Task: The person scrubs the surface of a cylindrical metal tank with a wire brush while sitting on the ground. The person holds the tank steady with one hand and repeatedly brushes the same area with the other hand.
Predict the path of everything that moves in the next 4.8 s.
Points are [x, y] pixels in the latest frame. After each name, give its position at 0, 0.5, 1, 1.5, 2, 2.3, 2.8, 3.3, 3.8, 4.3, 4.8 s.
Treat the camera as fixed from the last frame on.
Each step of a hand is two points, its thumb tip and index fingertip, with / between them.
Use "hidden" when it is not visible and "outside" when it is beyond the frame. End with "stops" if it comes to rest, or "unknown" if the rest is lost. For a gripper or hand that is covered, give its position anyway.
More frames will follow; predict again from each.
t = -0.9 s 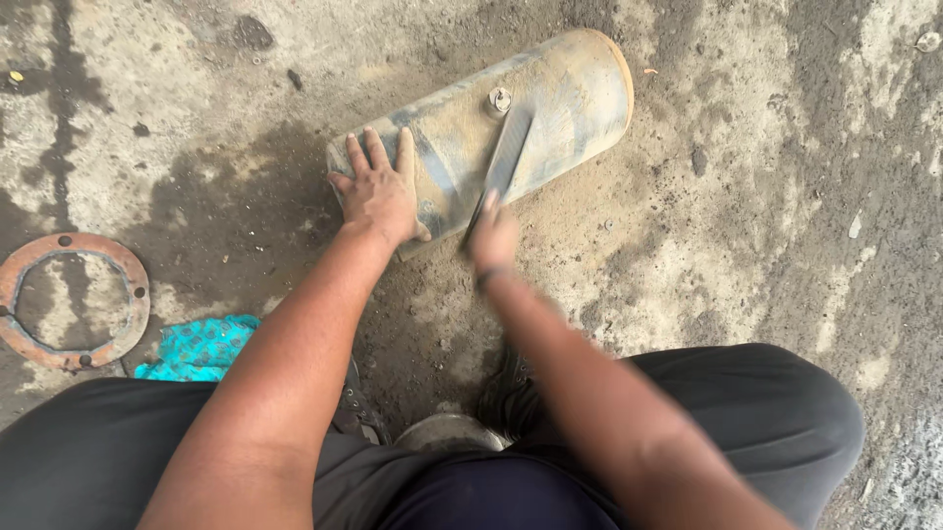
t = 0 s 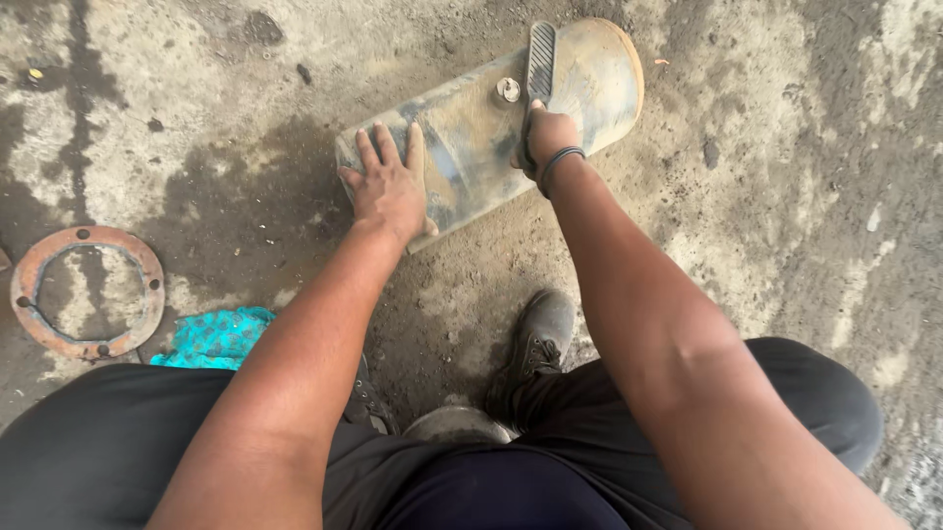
wire brush with dark handle: [536, 94] [534, 94] [527, 109] [516, 138] [510, 154] [524, 119] [528, 117] [538, 99] [539, 132] [539, 129] [541, 95]
right hand: [518, 113]/[525, 135] [515, 129]/[521, 142] [522, 130]/[506, 167] [511, 143]/[493, 168] [506, 163]/[487, 188] [520, 142]/[498, 173] [527, 133]/[507, 160] [547, 121]/[522, 139] [546, 150]/[527, 162] [542, 165]/[557, 134] [527, 119]/[542, 101]

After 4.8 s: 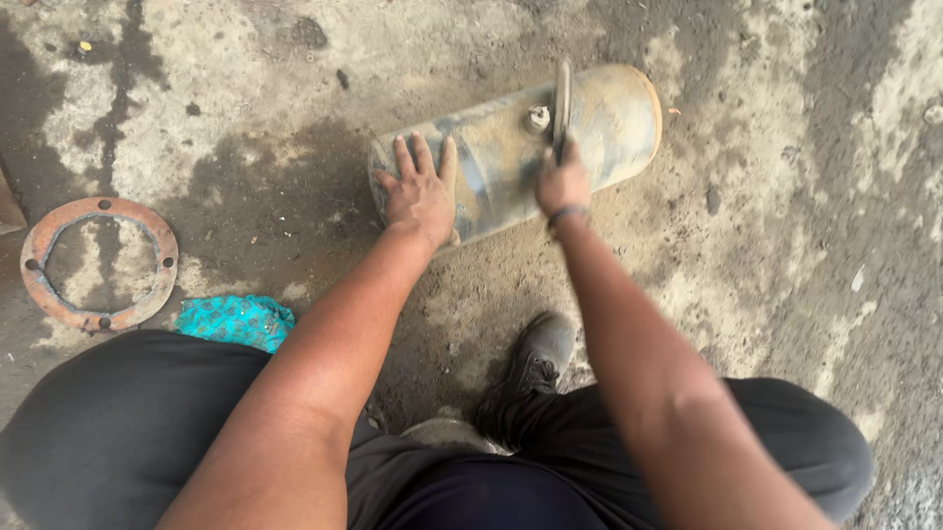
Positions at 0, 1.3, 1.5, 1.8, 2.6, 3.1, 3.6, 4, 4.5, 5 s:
wire brush with dark handle: [561, 132] [561, 129] [543, 179] [566, 118] [539, 199] [529, 201] [520, 175] [525, 197] [534, 186] [539, 206]
left hand: [457, 249]/[444, 139] [450, 230]/[444, 128] [452, 242]/[439, 137] [450, 235]/[443, 136] [449, 238]/[443, 136] [457, 246]/[443, 135] [448, 230]/[422, 121] [443, 225]/[418, 145] [403, 178]/[409, 148] [420, 191]/[409, 153]
right hand: [547, 153]/[560, 138] [543, 179]/[564, 126] [531, 224]/[552, 169] [550, 161]/[570, 116] [522, 246]/[550, 192] [503, 253]/[538, 194] [486, 236]/[529, 179] [493, 245]/[534, 200] [506, 236]/[545, 188] [516, 248]/[554, 200]

